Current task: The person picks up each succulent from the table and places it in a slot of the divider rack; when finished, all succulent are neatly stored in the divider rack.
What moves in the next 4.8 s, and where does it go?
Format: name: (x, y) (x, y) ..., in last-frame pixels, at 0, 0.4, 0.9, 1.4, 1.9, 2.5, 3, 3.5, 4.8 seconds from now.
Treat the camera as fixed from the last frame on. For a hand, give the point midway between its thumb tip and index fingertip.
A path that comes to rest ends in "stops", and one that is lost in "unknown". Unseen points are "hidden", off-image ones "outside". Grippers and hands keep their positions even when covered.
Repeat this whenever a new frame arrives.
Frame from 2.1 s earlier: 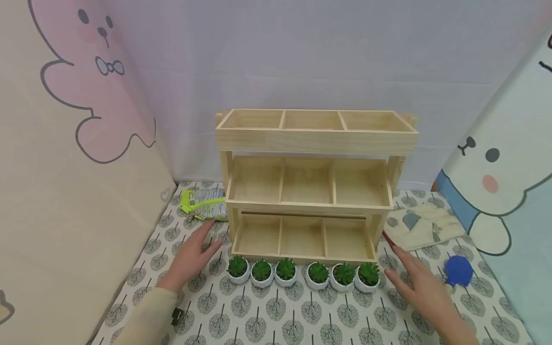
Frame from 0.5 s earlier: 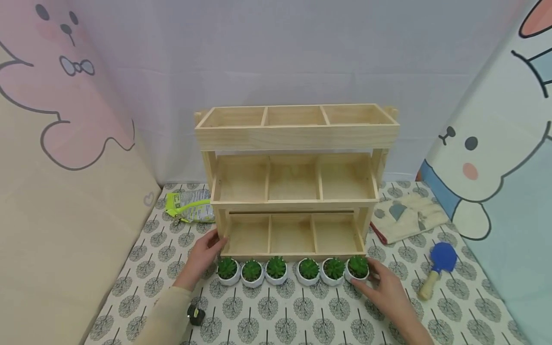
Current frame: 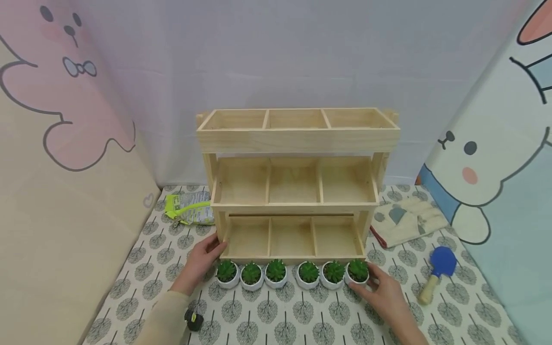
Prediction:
small succulent in white pot: (357, 273) (357, 273) (358, 273) (358, 272) (359, 272) (362, 268) (360, 259) (357, 249) (336, 233)
right hand: (353, 272) (355, 273) (356, 273) (357, 272) (360, 273) (363, 269) (361, 259) (356, 248) (334, 233)

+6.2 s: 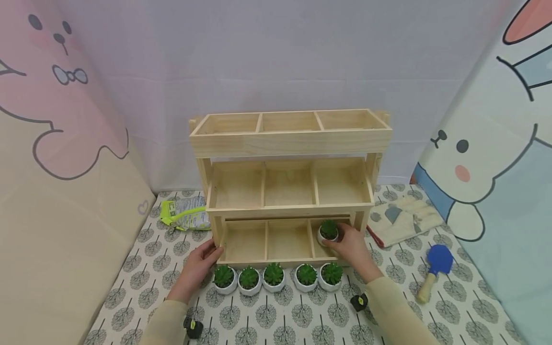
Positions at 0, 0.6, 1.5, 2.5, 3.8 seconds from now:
right hand: (326, 234) (327, 235) (334, 236) (346, 253) (334, 275)

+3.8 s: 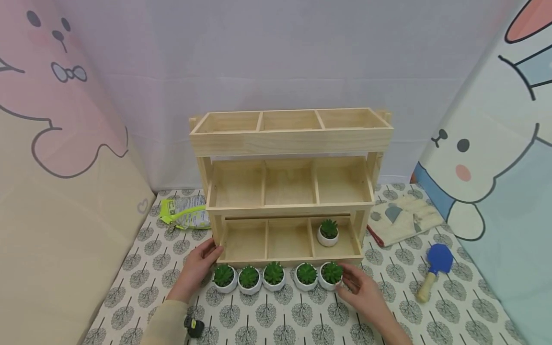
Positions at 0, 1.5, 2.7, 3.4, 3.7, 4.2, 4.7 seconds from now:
small succulent in white pot: (331, 276) (330, 276) (333, 277) (337, 269) (335, 262) (328, 251) (319, 244)
right hand: (334, 275) (326, 275) (329, 276) (335, 267) (334, 260) (327, 249) (318, 243)

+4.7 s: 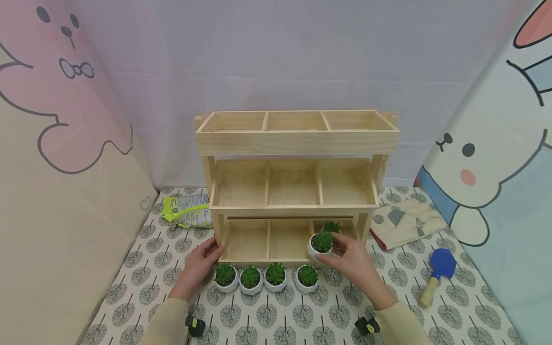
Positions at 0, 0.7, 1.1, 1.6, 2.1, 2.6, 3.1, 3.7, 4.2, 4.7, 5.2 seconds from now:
small succulent in white pot: (321, 245) (309, 239) (304, 238) (297, 236) (292, 236) (288, 237) stops
right hand: (320, 244) (308, 241) (303, 239) (294, 240) (288, 238) (284, 235) (283, 235) (283, 238) (286, 238) (291, 239) (296, 247)

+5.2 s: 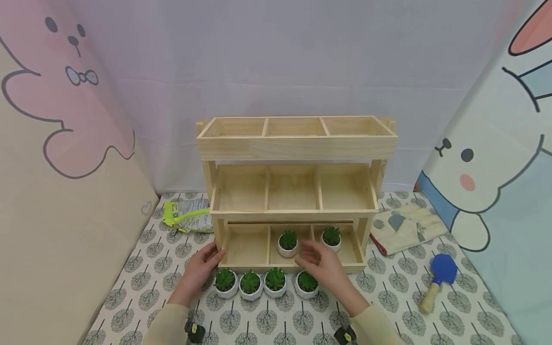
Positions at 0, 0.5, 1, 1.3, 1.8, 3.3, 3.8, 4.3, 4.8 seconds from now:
right hand: (296, 251) (304, 264) (309, 275) (309, 280) (304, 283) (298, 286) (297, 285) (298, 283) (299, 276)

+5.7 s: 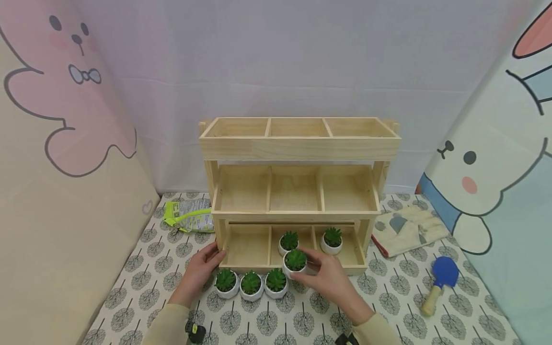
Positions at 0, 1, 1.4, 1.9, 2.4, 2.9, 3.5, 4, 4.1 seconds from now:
small succulent in white pot: (295, 264) (273, 253) (266, 249) (258, 248) (252, 247) (245, 247) stops
right hand: (292, 262) (270, 251) (262, 248) (254, 248) (246, 246) (239, 246) (237, 248) (240, 250) (241, 250)

